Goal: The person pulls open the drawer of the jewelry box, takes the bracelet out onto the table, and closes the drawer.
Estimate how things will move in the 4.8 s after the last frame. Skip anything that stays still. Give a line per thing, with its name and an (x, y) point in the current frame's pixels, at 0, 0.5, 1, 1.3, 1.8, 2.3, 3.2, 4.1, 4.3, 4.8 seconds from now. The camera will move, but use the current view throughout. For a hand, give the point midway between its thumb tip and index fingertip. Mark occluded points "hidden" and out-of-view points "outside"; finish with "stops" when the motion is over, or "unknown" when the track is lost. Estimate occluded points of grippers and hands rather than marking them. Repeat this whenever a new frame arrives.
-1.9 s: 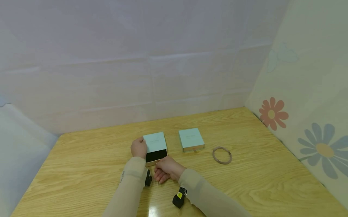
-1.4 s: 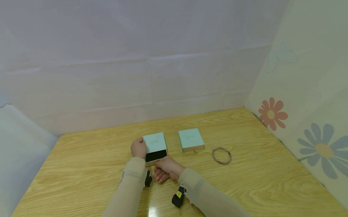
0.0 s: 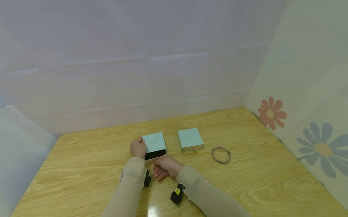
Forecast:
right hand: (156, 168) (155, 168) (155, 167) (155, 167) (156, 167) (156, 165) (155, 164) (154, 161) stops

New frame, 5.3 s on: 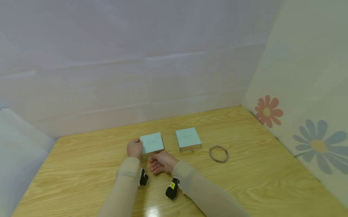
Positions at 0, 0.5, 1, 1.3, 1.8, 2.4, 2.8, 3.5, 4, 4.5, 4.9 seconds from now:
left hand: (143, 140) (138, 142) (139, 136) (144, 135) (150, 136) (156, 136) (160, 136) (168, 136) (171, 137) (175, 138) (177, 139)
right hand: (152, 160) (159, 160) (169, 157) (173, 156) (179, 155) (183, 155) (185, 155) (188, 154) (188, 154) (190, 152) (191, 152)

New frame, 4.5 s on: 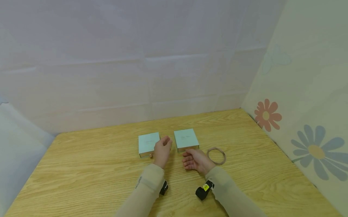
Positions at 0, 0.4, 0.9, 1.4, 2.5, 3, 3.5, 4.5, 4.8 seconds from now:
left hand: (173, 139) (175, 140) (178, 140) (179, 138) stops

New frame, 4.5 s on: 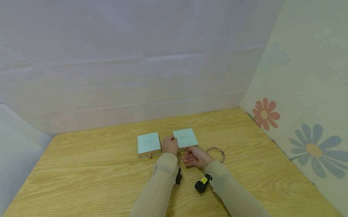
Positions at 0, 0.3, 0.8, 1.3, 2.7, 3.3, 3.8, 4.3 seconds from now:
right hand: (190, 154) (190, 155) (190, 156) (190, 157) (191, 160) stops

